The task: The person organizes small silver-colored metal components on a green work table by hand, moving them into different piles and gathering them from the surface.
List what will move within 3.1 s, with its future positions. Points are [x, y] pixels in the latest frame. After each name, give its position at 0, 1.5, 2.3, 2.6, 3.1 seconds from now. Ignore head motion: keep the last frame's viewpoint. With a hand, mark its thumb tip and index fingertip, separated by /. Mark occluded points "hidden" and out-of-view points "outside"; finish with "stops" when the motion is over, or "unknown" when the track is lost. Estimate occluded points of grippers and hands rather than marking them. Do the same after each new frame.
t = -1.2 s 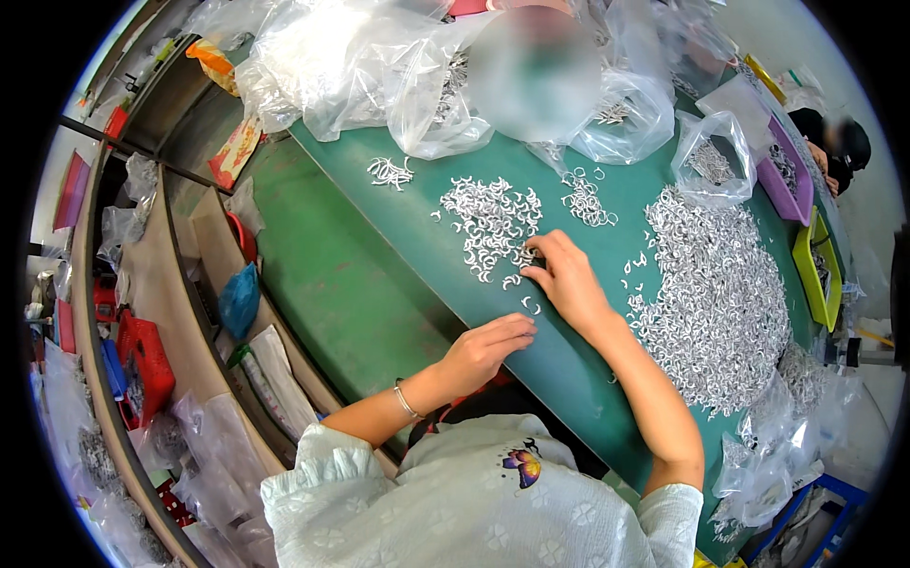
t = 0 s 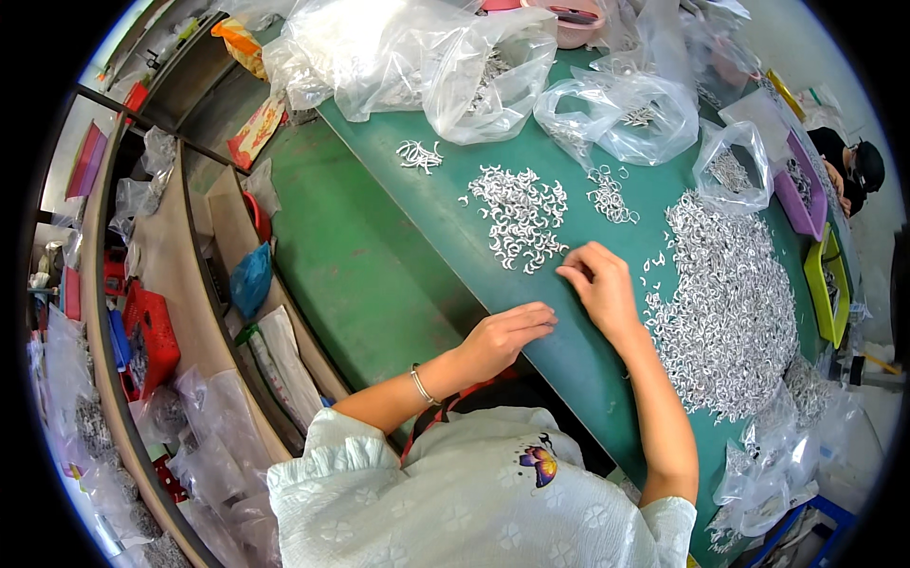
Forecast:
medium pile of curved silver pieces: [519, 214] [519, 214] [530, 198] [531, 217] [531, 217]
left hand: [529, 332]/[548, 327] [553, 317]/[584, 299] [536, 250]/[542, 236] [590, 373]/[619, 355] [613, 395]/[643, 381]
right hand: [561, 271]/[572, 266] [636, 412]/[654, 388] [638, 419]/[647, 406] [616, 438]/[637, 411] [601, 447]/[627, 409]

